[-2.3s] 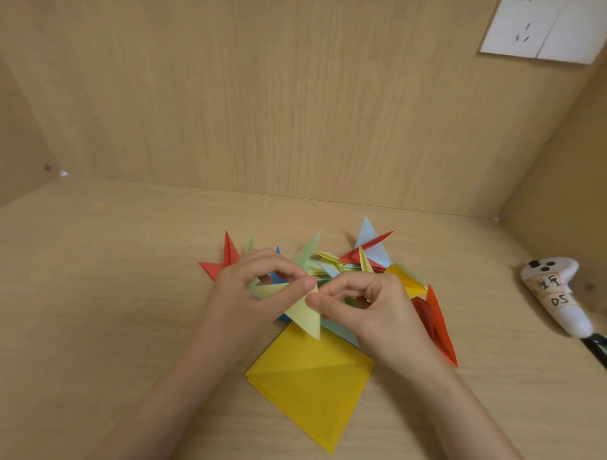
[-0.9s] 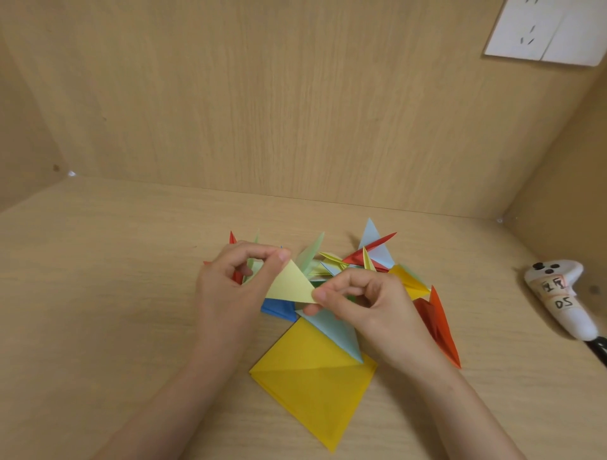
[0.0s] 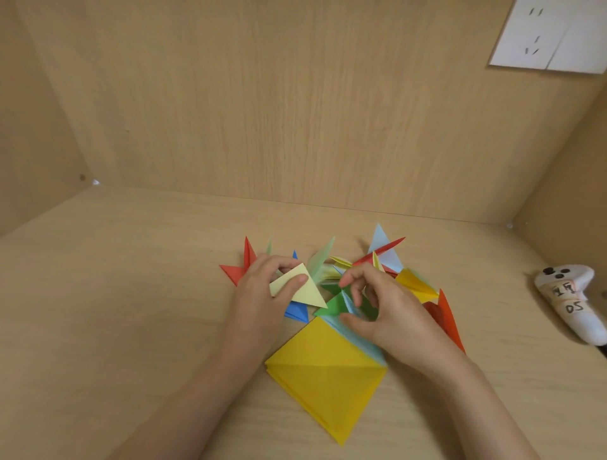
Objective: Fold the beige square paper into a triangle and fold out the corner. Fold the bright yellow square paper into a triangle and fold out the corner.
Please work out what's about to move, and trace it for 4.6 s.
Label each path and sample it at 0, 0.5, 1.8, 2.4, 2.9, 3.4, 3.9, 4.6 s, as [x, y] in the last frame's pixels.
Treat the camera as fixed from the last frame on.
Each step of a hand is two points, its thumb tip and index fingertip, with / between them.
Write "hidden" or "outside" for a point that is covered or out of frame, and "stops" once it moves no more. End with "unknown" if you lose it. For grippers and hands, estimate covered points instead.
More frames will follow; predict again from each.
beige paper: [302, 287] [302, 289] [319, 293] stops
bright yellow paper: [325, 376] [328, 369] [341, 363] [321, 285] [319, 267] [348, 261] [329, 271] [330, 259]
left hand: [303, 274]/[303, 265] [312, 284]/[305, 257] [323, 280]/[329, 285] [310, 269]/[309, 266] [297, 261]/[303, 255] [300, 252]/[311, 242] [308, 263]/[304, 255] [298, 250]/[312, 250]
right hand: [338, 313]/[341, 289] [319, 333]/[318, 298] [325, 310]/[328, 305] [353, 271]/[359, 236] [372, 297]/[332, 280] [355, 274]/[352, 271] [382, 280]/[351, 245] [353, 276]/[350, 275]

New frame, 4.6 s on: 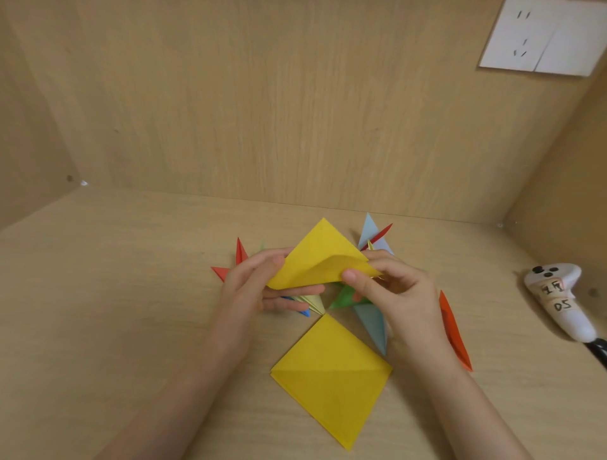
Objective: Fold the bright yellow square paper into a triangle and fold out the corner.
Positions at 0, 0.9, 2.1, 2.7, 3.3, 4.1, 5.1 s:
bright yellow paper: [322, 261] [315, 286] [310, 310] [292, 286] [268, 273] [306, 304] [300, 314]
left hand: [291, 252]/[304, 251] [306, 270]/[306, 264] [327, 293]/[323, 289] [298, 258]/[288, 280] [270, 242]/[260, 271] [321, 282]/[317, 286] [252, 236]/[257, 241]
right hand: [345, 278]/[343, 276] [328, 285]/[338, 254] [314, 301]/[322, 310] [314, 299]/[315, 306] [332, 279]/[333, 292] [317, 289]/[318, 295] [314, 300]/[318, 305]

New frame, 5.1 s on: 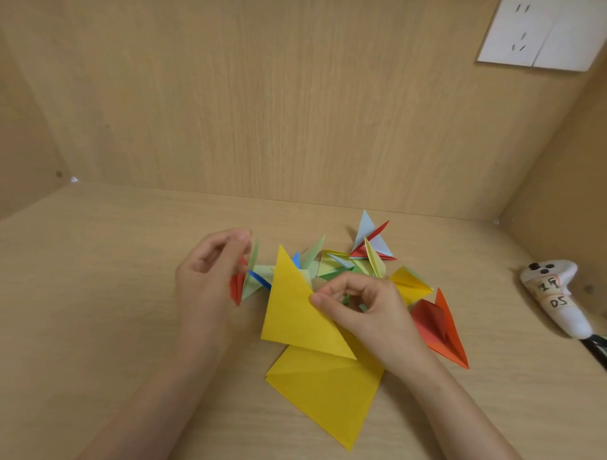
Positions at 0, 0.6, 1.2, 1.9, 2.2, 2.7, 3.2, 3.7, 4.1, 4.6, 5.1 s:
bright yellow paper: [296, 313] [312, 278] [321, 271] [310, 288] [314, 289] [307, 283] [308, 295] [310, 296] [310, 293] [305, 308] [291, 286]
left hand: [246, 233]/[252, 238] [299, 266]/[302, 257] [308, 269]/[323, 287] [302, 267]/[300, 252] [303, 268]/[303, 255] [292, 258]/[292, 256] [314, 275]/[313, 259] [315, 279]/[314, 276] [308, 275]/[308, 275] [315, 276]/[316, 278] [285, 254]/[288, 258]
right hand: [310, 298]/[314, 303] [335, 277]/[320, 268] [337, 278]/[334, 264] [326, 280]/[320, 283] [328, 280]/[325, 284] [330, 279]/[321, 280] [326, 285]/[323, 288] [330, 282]/[327, 281] [324, 281]/[325, 284] [313, 291]/[311, 294] [316, 290]/[315, 297]

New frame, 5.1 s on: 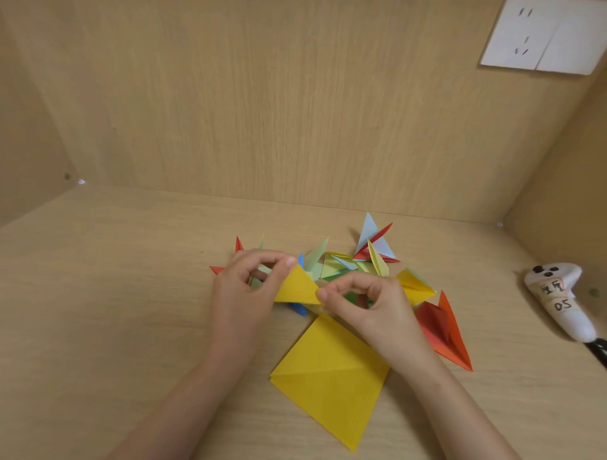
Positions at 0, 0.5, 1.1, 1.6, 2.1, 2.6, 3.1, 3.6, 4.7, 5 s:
bright yellow paper: [296, 288] [288, 292] [285, 294] [270, 330] stops
bright yellow paper: [331, 379] [331, 379] [332, 388] [335, 393] [329, 321] [336, 319] [324, 268] [313, 248] [308, 280] [309, 279]
bright yellow paper: hidden hidden hidden hidden hidden [306, 364] [332, 344] stops
left hand: [288, 256]/[292, 260] [287, 262]/[289, 266] [287, 264]/[287, 263] [302, 270]/[308, 271] [330, 301]/[327, 278] [325, 291]/[321, 291] [295, 262]/[295, 268] [282, 252]/[292, 253] [303, 273]/[298, 252] [308, 272]/[298, 268]
right hand: [320, 292]/[319, 299] [309, 318]/[320, 310] [303, 350]/[316, 319] [315, 326]/[315, 305] [358, 264]/[364, 261] [360, 261]/[363, 253] [362, 262]/[356, 262] [365, 268]/[354, 262] [343, 278]/[346, 251] [317, 294]/[322, 289]

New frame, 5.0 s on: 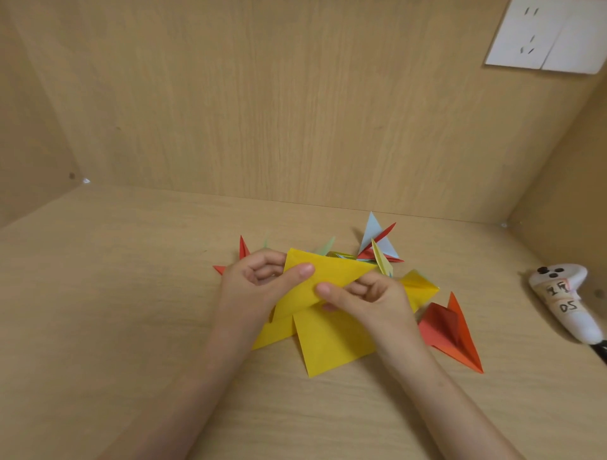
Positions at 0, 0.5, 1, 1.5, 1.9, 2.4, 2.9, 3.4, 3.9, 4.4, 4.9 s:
bright yellow paper: [313, 278] [320, 284] [319, 284] [321, 279] [318, 272] [320, 287] [295, 280] [278, 269] [294, 276] [309, 285] [306, 293]
left hand: [312, 271]/[301, 267] [310, 268]/[307, 258] [311, 269]/[306, 265] [307, 264]/[305, 262] [301, 263]/[298, 261] [320, 278]/[314, 265] [311, 266]/[297, 279] [288, 247]/[284, 269] [303, 256]/[294, 276] [322, 271]/[305, 282] [329, 278]/[310, 287]
right hand: [321, 294]/[325, 289] [330, 283]/[323, 276] [327, 284]/[325, 286] [324, 281]/[336, 294] [328, 284]/[324, 291] [329, 286]/[329, 292] [314, 301]/[314, 307] [315, 303]/[313, 313] [332, 282]/[322, 284] [326, 287]/[324, 288] [320, 288]/[322, 291]

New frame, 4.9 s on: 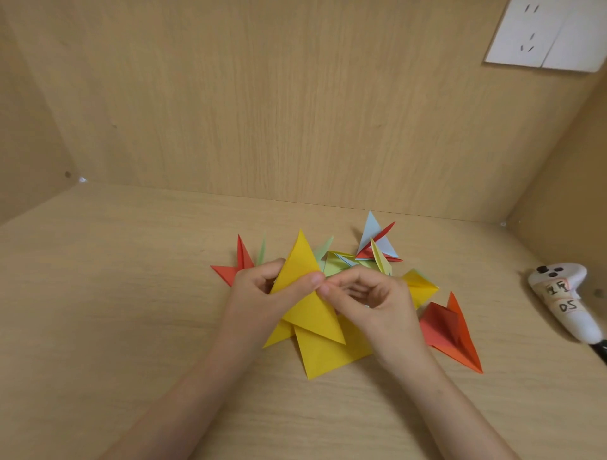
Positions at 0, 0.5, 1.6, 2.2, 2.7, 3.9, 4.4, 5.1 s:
bright yellow paper: [304, 293] [300, 302] [314, 280] [323, 269] [309, 288] [317, 285] [314, 280] [319, 291]
left hand: [327, 278]/[308, 287] [304, 260]/[305, 267] [303, 266]/[305, 255] [309, 264]/[326, 272] [310, 269]/[305, 243] [305, 263]/[302, 266] [302, 259]/[294, 264] [322, 277]/[315, 279]
right hand: [318, 289]/[321, 292] [312, 294]/[316, 296] [338, 278]/[326, 267] [340, 279]/[341, 268] [330, 285]/[326, 271] [330, 280]/[326, 280] [330, 278]/[327, 283] [326, 285]/[327, 285]

